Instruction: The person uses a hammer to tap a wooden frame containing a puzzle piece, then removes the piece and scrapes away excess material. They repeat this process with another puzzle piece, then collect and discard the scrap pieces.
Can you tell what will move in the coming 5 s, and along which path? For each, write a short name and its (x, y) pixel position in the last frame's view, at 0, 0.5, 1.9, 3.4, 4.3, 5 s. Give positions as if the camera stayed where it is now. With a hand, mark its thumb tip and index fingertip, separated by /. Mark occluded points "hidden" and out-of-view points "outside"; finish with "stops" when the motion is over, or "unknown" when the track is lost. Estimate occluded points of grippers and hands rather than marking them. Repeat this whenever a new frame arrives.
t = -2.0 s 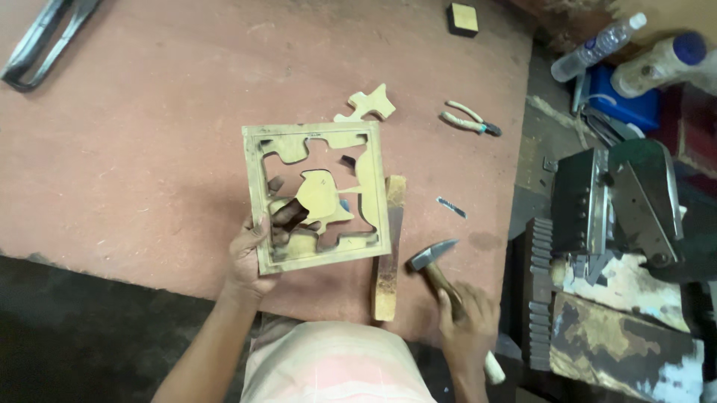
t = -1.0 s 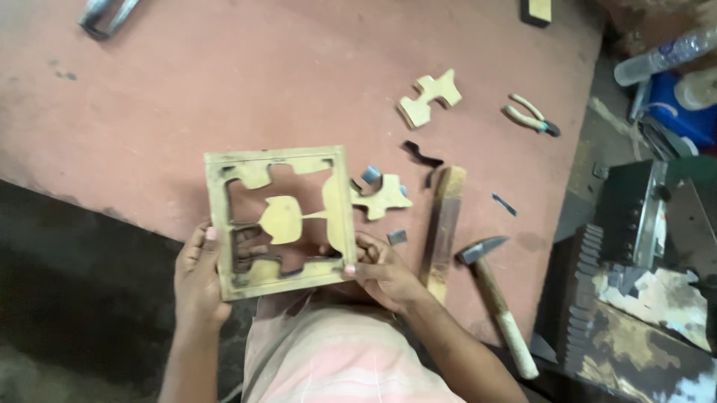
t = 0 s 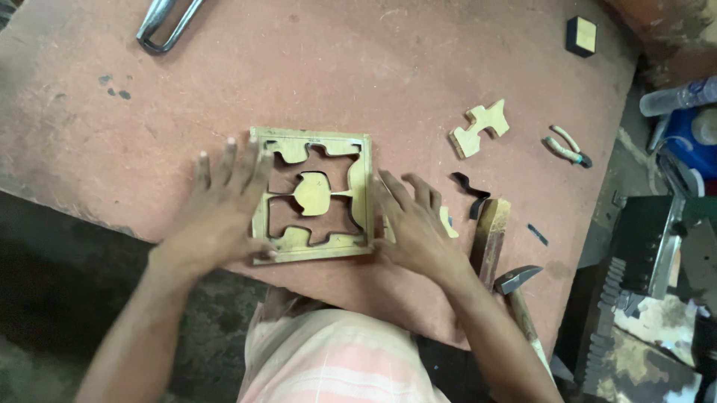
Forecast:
square wooden cut-out frame: (311, 196) (296, 187) (273, 175) (273, 173) (275, 177) (276, 167)
long wooden block with dark middle: (486, 252) (486, 252) (475, 254) (414, 134) (369, 84) (362, 43)
left hand: (268, 252)/(263, 151) (232, 230)/(251, 127) (206, 228)/(195, 165) (228, 240)/(237, 217) (231, 241)/(242, 223) (243, 233)/(244, 215)
right hand: (373, 246)/(376, 175) (354, 260)/(362, 186) (462, 256)/(492, 267) (368, 110)/(380, 85) (350, 86)/(360, 59) (344, 37)/(364, 16)

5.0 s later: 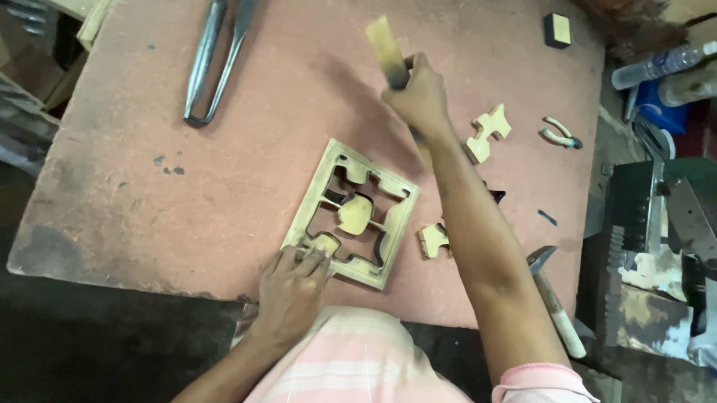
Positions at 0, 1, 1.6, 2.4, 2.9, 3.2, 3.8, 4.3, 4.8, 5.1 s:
long wooden block with dark middle: (403, 90) (419, 108) stops
left hand: (329, 274)/(326, 257) (341, 256)/(324, 217) (372, 282)/(356, 225) (336, 208)/(347, 199) (344, 191)/(343, 180) (396, 232)/(404, 226) (325, 225)/(322, 214) (317, 213)/(314, 213) (327, 243)/(326, 219) (343, 277)/(342, 236)
right hand: (388, 87)/(404, 67) (462, 200)/(469, 194) (352, 190)/(358, 182) (439, 247)/(450, 233) (424, 262)/(432, 252) (414, 260)/(414, 248) (369, 270)/(387, 251) (371, 264)/(385, 253) (426, 248)/(432, 233) (540, 175)/(554, 145)

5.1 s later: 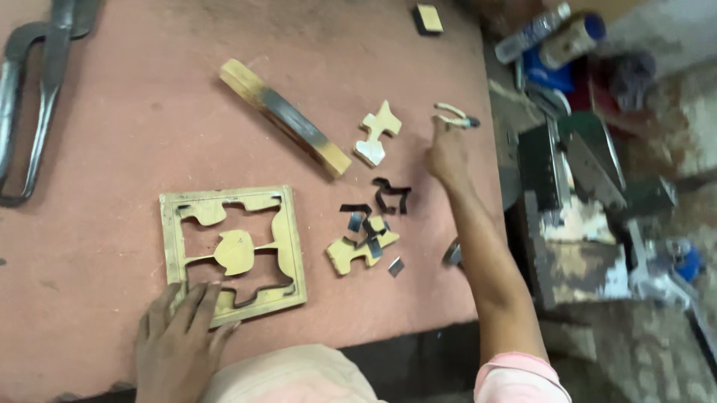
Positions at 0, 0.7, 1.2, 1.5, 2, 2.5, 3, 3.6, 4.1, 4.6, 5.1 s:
square wooden cut-out frame: (233, 254) (233, 254) (201, 251) (187, 256) (171, 265) (124, 316) (200, 267) (214, 257) (214, 256) (200, 258) (208, 261)
small pliers with cream handles: (457, 116) (440, 146) (186, 286) (140, 314) (129, 340) (117, 359) (133, 377) (182, 334) (207, 318) (333, 256) (281, 284)
left hand: (233, 324)/(214, 282) (226, 338)/(207, 300) (193, 356)/(197, 327) (197, 362)/(199, 328) (198, 357)/(196, 331) (98, 294)/(94, 250) (166, 223)/(165, 181) (164, 228)/(172, 184) (168, 221)/(174, 184) (218, 325)/(208, 275) (208, 342)/(214, 232)
right hand: (430, 147)/(432, 115) (459, 124)/(446, 113) (243, 273)/(214, 235) (181, 311)/(180, 258) (144, 284)/(147, 284) (156, 331)/(152, 248) (117, 381)/(133, 359) (174, 326)/(181, 327) (245, 277)/(250, 266) (409, 232)/(376, 214) (346, 256)/(324, 236)

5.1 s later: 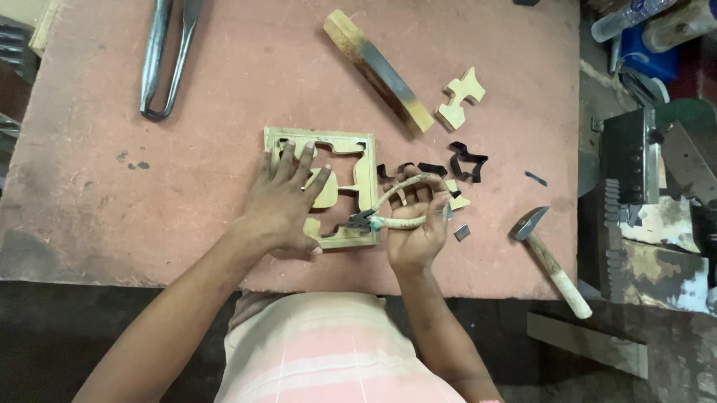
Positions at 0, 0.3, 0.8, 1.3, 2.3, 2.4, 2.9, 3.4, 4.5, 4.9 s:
small pliers with cream handles: (394, 210) (390, 225) (541, 176) (520, 152) (512, 180) stops
bunch of bent black metal strips: (448, 166) (448, 166) (448, 166) (448, 166) (450, 157) (443, 161) (420, 174) (421, 175) (428, 208) (446, 201)
left hand: (312, 258)/(326, 166) (315, 257)/(327, 167) (315, 254)/(326, 169) (321, 250)/(329, 216) (435, 159)/(428, 146) (425, 150)/(423, 143) (396, 145)/(416, 162) (399, 152)/(415, 152) (436, 214)/(421, 204) (438, 193)/(435, 185)
right hand: (448, 198)/(429, 179) (411, 210)/(418, 205) (571, 163)/(612, 149) (523, 148)/(516, 144) (447, 175)/(458, 151) (442, 185)/(457, 154) (449, 173)/(455, 151) (445, 181)/(458, 151) (462, 195)/(462, 198) (481, 189)/(470, 187)

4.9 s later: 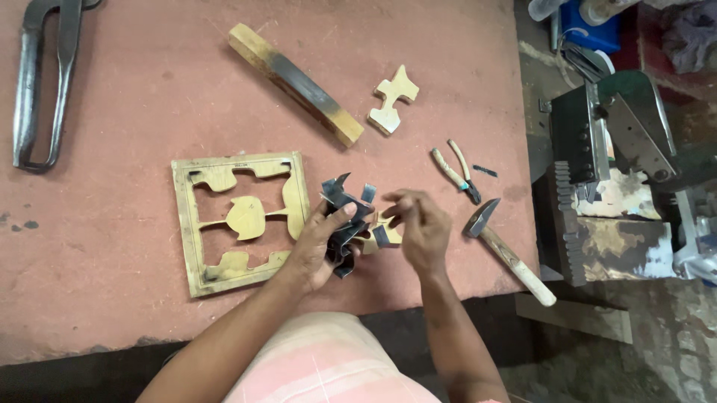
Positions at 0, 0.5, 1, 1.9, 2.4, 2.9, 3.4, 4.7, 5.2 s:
bunch of bent black metal strips: (345, 224) (327, 237) (321, 245) (318, 248) (322, 238) (291, 230) (193, 279) (76, 268) outside
left hand: (351, 210)/(352, 200) (327, 222)/(340, 220) (307, 209)/(336, 227) (306, 214)/(335, 225) (298, 214)/(336, 212) (257, 220)/(287, 221) (136, 278)/(171, 253) outside/(20, 269) outside
right hand: (404, 195)/(396, 194) (392, 196)/(398, 188) (381, 205)/(384, 196) (407, 245)/(417, 238) (357, 234)/(355, 214) (360, 245)/(360, 230) (305, 220)/(306, 200) (138, 282)/(141, 265) (131, 281)/(135, 263)

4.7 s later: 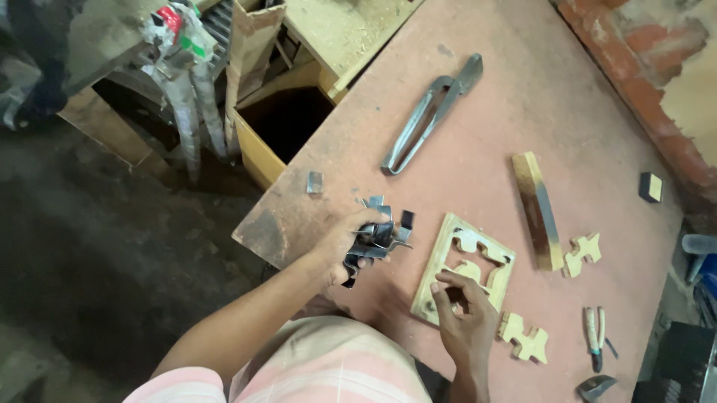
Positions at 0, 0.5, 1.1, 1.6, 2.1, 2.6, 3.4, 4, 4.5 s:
bunch of bent black metal strips: (375, 237) (270, 101) hidden hidden hidden hidden hidden hidden hidden
bent dark metal strip: hidden (402, 212) (402, 212) (395, 224) (361, 224) (215, 159) hidden hidden hidden
small flat metal piece: (315, 184) (315, 184) (315, 184) (304, 173) (331, 192) hidden hidden hidden hidden
small dark metal piece: hidden hidden hidden hidden hidden hidden (463, 282) (461, 289) (310, 161)
left hand: (383, 216)/(390, 229) (268, 77)/(281, 87) (293, 56)/(293, 53) (321, 183)/(301, 142) (308, 164)/(333, 181) (193, 139)/(208, 134) (423, 284)/(437, 265) (451, 292)/(458, 285) (298, 160)/(295, 161)
right hand: (437, 285)/(443, 276) (431, 281)/(439, 272) (423, 273)/(433, 264) (391, 230)/(399, 212) (359, 238)/(367, 216) (424, 295)/(430, 288) (533, 351)/(554, 344) (477, 317)/(484, 308) (495, 327)/(501, 323)

